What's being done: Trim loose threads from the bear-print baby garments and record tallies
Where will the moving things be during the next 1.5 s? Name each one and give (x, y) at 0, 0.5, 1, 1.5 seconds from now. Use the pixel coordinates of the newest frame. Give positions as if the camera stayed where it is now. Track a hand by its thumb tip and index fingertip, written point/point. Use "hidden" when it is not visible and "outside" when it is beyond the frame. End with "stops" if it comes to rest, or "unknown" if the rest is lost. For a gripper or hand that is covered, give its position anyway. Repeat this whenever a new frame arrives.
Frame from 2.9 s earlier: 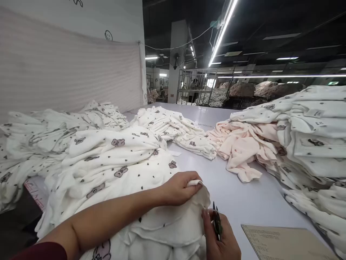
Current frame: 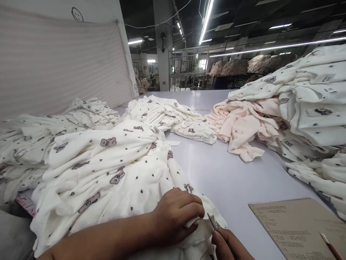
green thread snips: hidden hidden (255, 251) (219, 229)
white bear-print baby garment: (173, 206) (170, 230) (186, 218) (164, 200)
left hand: (199, 216)/(204, 219) (204, 212)/(204, 204) (215, 177)/(213, 185) (187, 160)/(180, 161)

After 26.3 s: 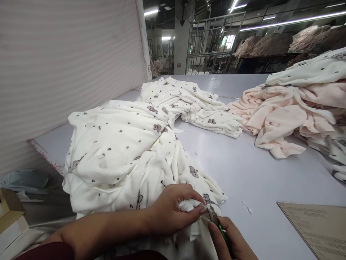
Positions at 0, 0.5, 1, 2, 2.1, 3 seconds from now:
green thread snips: hidden hidden (166, 198) (224, 194) (215, 205) (218, 186)
white bear-print baby garment: (173, 199) (147, 178) (127, 161) (111, 138) stops

